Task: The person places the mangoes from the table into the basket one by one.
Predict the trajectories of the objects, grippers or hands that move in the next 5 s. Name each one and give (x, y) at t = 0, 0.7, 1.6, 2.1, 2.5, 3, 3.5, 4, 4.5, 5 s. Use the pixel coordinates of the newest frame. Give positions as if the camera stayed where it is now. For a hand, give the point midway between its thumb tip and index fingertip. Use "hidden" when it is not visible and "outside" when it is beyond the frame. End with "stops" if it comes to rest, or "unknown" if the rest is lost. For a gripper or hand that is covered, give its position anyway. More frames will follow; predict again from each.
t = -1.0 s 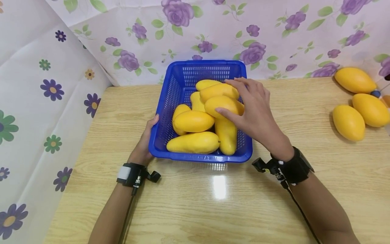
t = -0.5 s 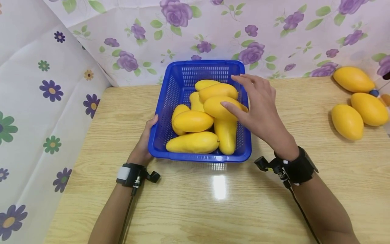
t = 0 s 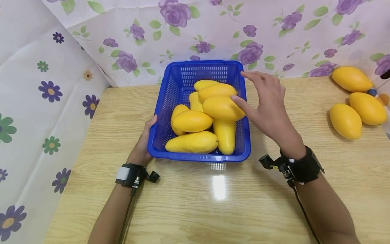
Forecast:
right hand: (233, 88) (249, 82) (275, 76) (282, 74) (296, 72) (320, 75) (339, 80) (343, 88) (341, 93) (337, 98)

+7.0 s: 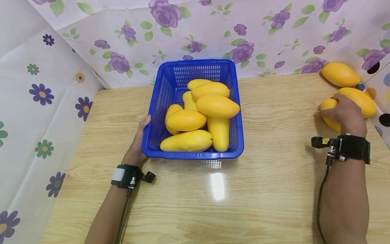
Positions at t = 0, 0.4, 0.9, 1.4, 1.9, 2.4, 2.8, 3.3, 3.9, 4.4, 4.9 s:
yellow mango: (335, 115) (334, 115) (335, 113) (335, 111) (336, 107) (335, 106) (334, 104) (334, 102) (334, 101) (333, 100) (332, 99)
right hand: (320, 105) (320, 105) (320, 103) (320, 101) (323, 98) (324, 95) (322, 94) (321, 90) (320, 89) (320, 87) (318, 86)

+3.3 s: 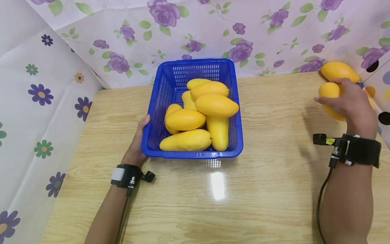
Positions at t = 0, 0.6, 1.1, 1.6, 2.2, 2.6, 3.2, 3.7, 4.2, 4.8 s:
yellow mango: (333, 101) (333, 99) (332, 98) (330, 97) (328, 96) (326, 97) (323, 98) (322, 98) (320, 97) (318, 96)
right hand: (320, 89) (319, 87) (319, 86) (317, 85) (313, 83) (310, 82) (307, 83) (305, 83) (303, 83) (301, 83)

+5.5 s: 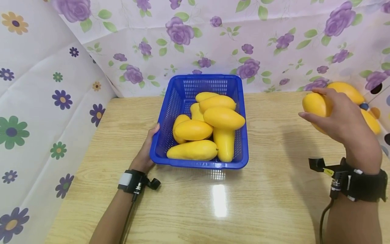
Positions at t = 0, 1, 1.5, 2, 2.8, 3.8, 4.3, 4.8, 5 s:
yellow mango: (318, 113) (310, 111) (308, 111) (301, 112) (293, 114) (271, 120) (259, 124) (236, 136) (228, 140)
right hand: (301, 100) (293, 102) (291, 103) (284, 105) (277, 107) (256, 115) (244, 121) (223, 133) (215, 139)

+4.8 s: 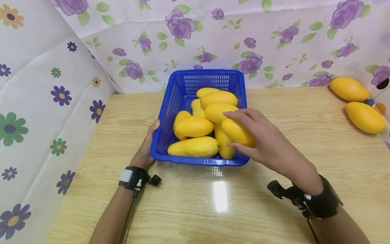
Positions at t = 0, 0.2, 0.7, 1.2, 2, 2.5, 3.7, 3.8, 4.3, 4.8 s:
yellow mango: (238, 133) (230, 137) (226, 139) (223, 141) (218, 144) (217, 144) (223, 143) stops
right hand: (225, 130) (217, 137) (213, 139) (211, 141) (204, 145) (203, 145) (208, 139) (210, 137) (220, 129) (229, 122)

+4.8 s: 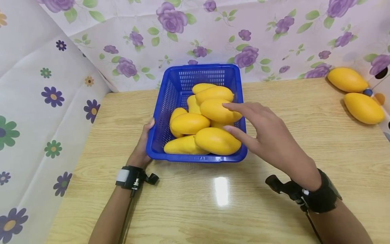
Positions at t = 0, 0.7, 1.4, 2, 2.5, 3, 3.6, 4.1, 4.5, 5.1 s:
right hand: (223, 119) (231, 111) (241, 104) (247, 99) (249, 98) (249, 98) (251, 96) (253, 95) unknown

